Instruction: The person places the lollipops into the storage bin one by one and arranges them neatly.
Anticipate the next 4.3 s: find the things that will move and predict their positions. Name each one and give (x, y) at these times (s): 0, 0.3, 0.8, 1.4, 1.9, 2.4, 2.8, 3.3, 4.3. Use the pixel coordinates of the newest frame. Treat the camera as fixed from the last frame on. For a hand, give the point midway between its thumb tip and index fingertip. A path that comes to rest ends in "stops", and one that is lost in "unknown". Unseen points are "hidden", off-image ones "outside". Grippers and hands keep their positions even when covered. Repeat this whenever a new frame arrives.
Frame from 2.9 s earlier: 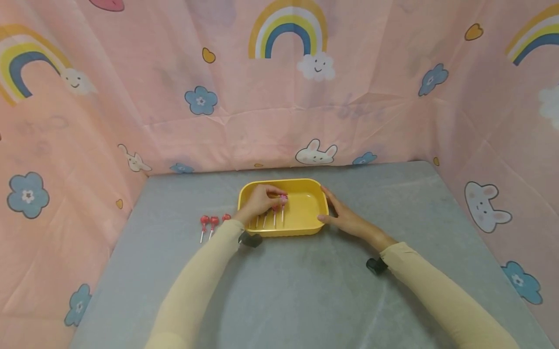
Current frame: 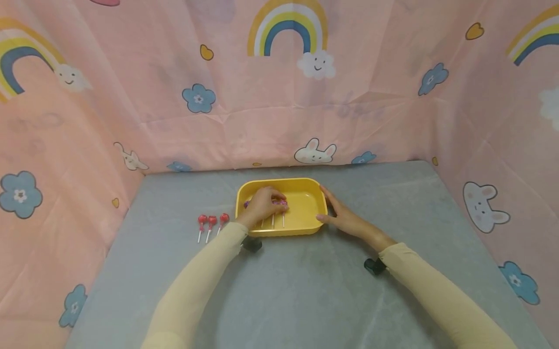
left hand: (295, 203) (295, 204) (294, 197) (266, 188) (231, 194) (215, 205) (212, 212) (212, 216) (213, 218)

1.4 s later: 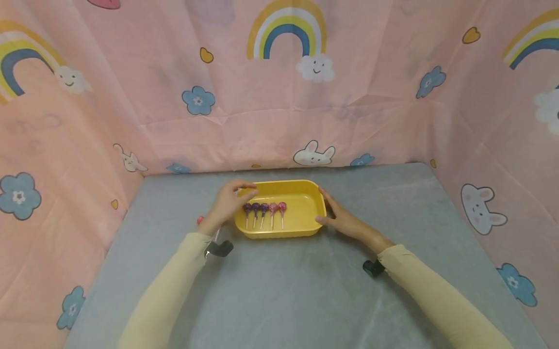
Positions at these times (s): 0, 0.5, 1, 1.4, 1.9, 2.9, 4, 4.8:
red lollipop: (200, 222) (200, 222) (200, 222) (200, 222) (200, 222) (201, 227) (201, 225) (208, 206)
left hand: (265, 189) (231, 195) (214, 206) (211, 214) (211, 217) (212, 219) (212, 218) (219, 200)

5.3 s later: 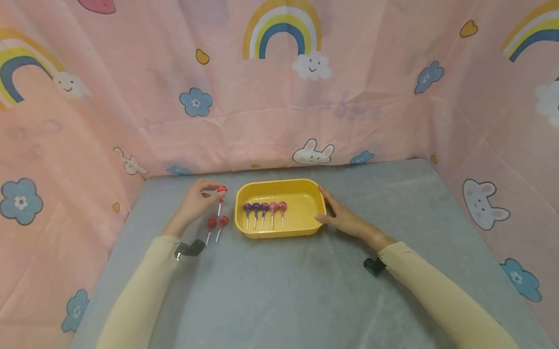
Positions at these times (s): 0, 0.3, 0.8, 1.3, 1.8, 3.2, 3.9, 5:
red lollipop: (221, 196) (232, 192) (249, 190) (261, 190) (272, 192) (288, 199) (290, 204) (293, 209)
left hand: (234, 190) (245, 186) (260, 185) (272, 184) (283, 186) (298, 194) (300, 198) (302, 202)

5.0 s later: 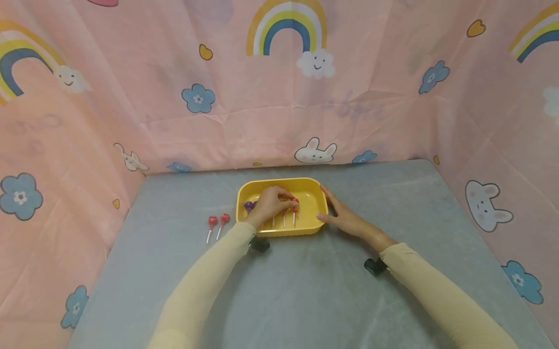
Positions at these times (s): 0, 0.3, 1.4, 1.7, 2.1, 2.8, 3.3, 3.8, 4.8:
left hand: (304, 201) (305, 204) (304, 205) (303, 205) (303, 204) (303, 200) (298, 190) (271, 191) (219, 206)

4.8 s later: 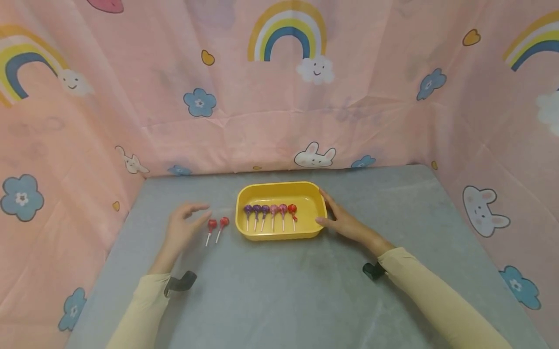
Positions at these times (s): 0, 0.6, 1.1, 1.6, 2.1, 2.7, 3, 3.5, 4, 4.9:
red lollipop: (211, 229) (211, 229) (211, 229) (210, 229) (211, 230) (212, 230) (211, 228) (211, 219) (219, 209) (248, 196)
left hand: (219, 209) (217, 216) (220, 220) (221, 220) (223, 222) (223, 222) (223, 221) (222, 212) (231, 202) (258, 190)

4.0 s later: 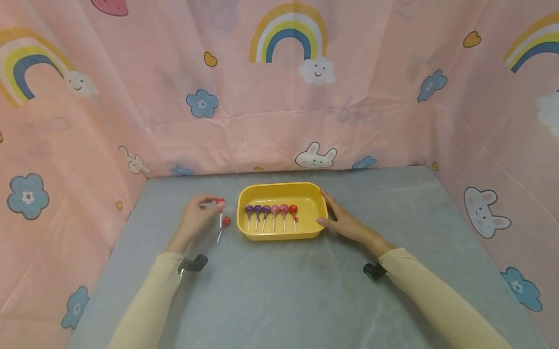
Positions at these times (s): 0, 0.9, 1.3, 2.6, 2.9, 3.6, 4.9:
red lollipop: (221, 208) (249, 196) (259, 194) (291, 196) (298, 199) (302, 202) (303, 210)
left hand: (232, 202) (259, 190) (270, 187) (302, 190) (308, 192) (312, 196) (312, 204)

